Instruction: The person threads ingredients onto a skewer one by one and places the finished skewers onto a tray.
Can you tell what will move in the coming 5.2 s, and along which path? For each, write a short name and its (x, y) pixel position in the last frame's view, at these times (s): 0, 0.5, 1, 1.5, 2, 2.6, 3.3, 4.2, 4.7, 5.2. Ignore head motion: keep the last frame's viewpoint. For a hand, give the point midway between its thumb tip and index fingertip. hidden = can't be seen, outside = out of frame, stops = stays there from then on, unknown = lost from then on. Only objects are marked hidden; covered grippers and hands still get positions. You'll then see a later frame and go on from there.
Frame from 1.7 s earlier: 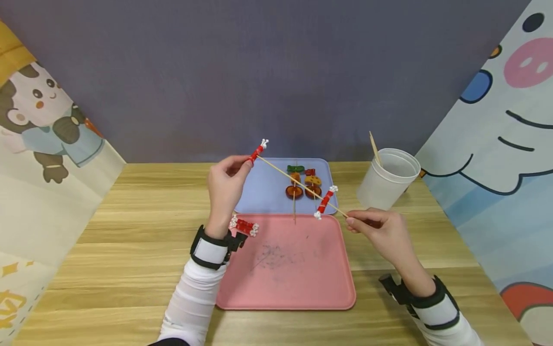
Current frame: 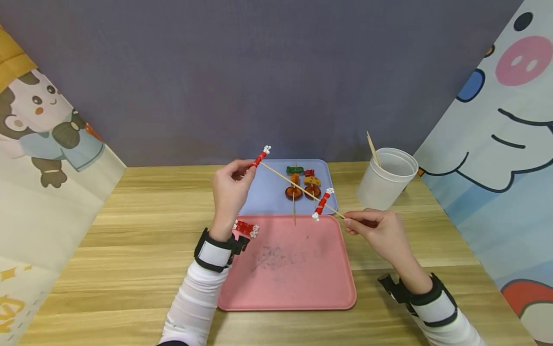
wooden skewer: (303, 190) (304, 191) (303, 191) (300, 191) (300, 189) (301, 190) (307, 191) (333, 193) stops
red and white toy meat piece: (323, 204) (323, 203) (323, 204) (318, 205) (316, 204) (317, 204) (325, 205) (348, 205) stops
red and white toy meat piece: (260, 159) (261, 160) (262, 161) (279, 171) (302, 186) (309, 192) (314, 196) (339, 196) stops
left hand: (256, 165) (258, 167) (260, 169) (277, 178) (300, 194) (307, 202) (276, 206) (241, 224) (237, 228) (237, 227)
right hand: (348, 220) (348, 220) (348, 220) (342, 225) (338, 225) (338, 226) (348, 223) (369, 222) stops

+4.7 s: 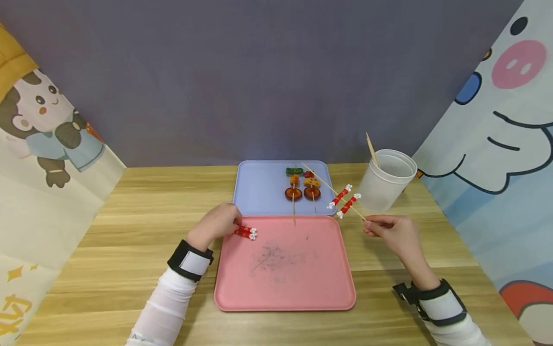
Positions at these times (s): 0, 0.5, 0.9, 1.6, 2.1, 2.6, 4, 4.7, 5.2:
wooden skewer: (335, 193) (335, 194) (335, 194) (308, 193) (296, 193) (293, 193) (298, 191) stops
red and white toy meat piece: (348, 206) (348, 206) (348, 206) (326, 207) (316, 207) stops
red and white toy meat piece: (340, 197) (340, 197) (339, 197) (316, 199) (305, 200) (303, 199) (307, 197) stops
red and white toy meat piece: (245, 230) (244, 231) (244, 232) (247, 191) (244, 172) (249, 162) (255, 161) (265, 166) (289, 180)
left hand: (238, 229) (237, 228) (237, 228) (244, 194) (240, 175) (244, 167) (252, 167) (264, 172) (287, 186)
right hand: (369, 222) (369, 223) (369, 223) (350, 222) (343, 223) stops

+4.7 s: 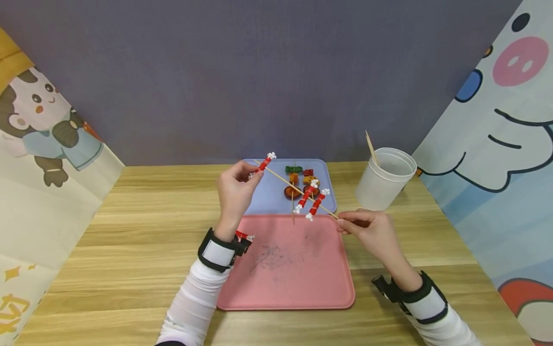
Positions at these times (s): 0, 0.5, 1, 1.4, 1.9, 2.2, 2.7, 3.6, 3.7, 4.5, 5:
wooden skewer: (297, 189) (298, 189) (298, 189) (300, 189) (316, 189) (328, 190) (339, 190) (340, 191) (340, 191) (330, 190) (314, 191)
red and white toy meat piece: (317, 205) (317, 204) (317, 204) (319, 204) (334, 202) (343, 204) (354, 203) (355, 203) (355, 203) (345, 202) (331, 204)
red and white toy meat piece: (306, 196) (306, 195) (306, 195) (308, 194) (323, 194) (334, 195) (344, 195) (345, 195) (345, 195) (335, 195) (320, 196)
red and white toy meat piece: (263, 165) (287, 179) (296, 187) (297, 185) (314, 186) (324, 187) (335, 187) (337, 187) (337, 187) (326, 187) (310, 188)
red and white toy meat piece: (243, 235) (243, 235) (243, 235) (243, 235) (243, 235) (243, 235) (243, 237) (245, 235) (244, 235) (256, 218) (264, 189)
left hand: (263, 171) (286, 185) (295, 193) (296, 191) (263, 211) (251, 222) (239, 233) (238, 235) (238, 235) (247, 219) (254, 191)
right hand: (343, 220) (342, 222) (341, 222) (343, 221) (356, 220) (365, 223) (374, 221) (377, 221) (377, 221) (368, 220) (354, 221)

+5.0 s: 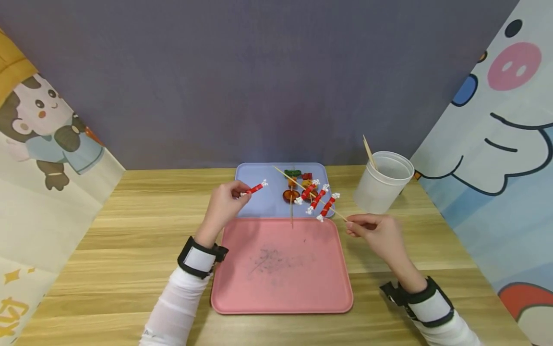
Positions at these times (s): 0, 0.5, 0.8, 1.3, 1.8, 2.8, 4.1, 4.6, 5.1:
wooden skewer: (311, 194) (300, 196) (298, 195) (297, 196) (298, 197) (298, 197) (297, 196) (298, 196) (287, 186)
red and white toy meat piece: (328, 207) (319, 209) (317, 209) (317, 209) (317, 209) (316, 210) (315, 210) (315, 211) (292, 202)
red and white toy meat piece: (318, 199) (308, 200) (306, 200) (305, 201) (305, 202) (305, 201) (304, 202) (304, 202) (289, 191)
red and white toy meat piece: (308, 191) (297, 193) (295, 193) (294, 194) (294, 194) (295, 195) (294, 194) (294, 194) (285, 181)
red and white toy meat piece: (255, 189) (254, 172) (253, 165) (253, 164) (253, 163) (256, 164) (276, 178) (278, 180) (275, 167)
left hand: (252, 194) (250, 178) (251, 172) (251, 170) (251, 170) (254, 171) (276, 185) (278, 187) (247, 168)
right hand: (352, 224) (344, 225) (341, 224) (342, 225) (341, 225) (340, 226) (338, 229) (336, 231) (300, 226)

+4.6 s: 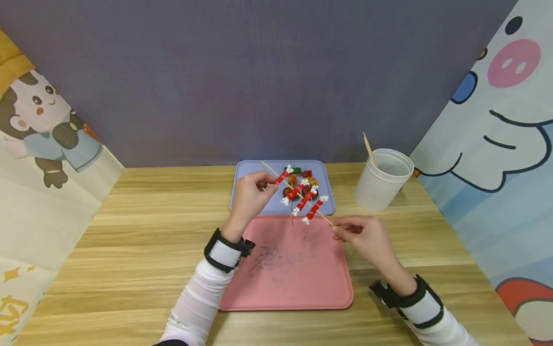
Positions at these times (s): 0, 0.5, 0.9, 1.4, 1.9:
wooden skewer: (298, 194) (287, 184) (276, 186) (274, 193) (275, 195)
red and white toy meat piece: (315, 209) (293, 199) (276, 194) (273, 197) (273, 198)
red and white toy meat piece: (304, 200) (289, 189) (275, 185) (273, 189) (273, 190)
red and white toy meat piece: (295, 191) (285, 179) (274, 176) (273, 181) (273, 182)
red and white toy meat piece: (281, 178) (279, 165) (273, 165) (272, 172) (272, 173)
left hand: (279, 184) (247, 166) (200, 180) (181, 183) (185, 184)
right hand: (337, 229) (301, 223) (279, 213) (275, 214) (274, 215)

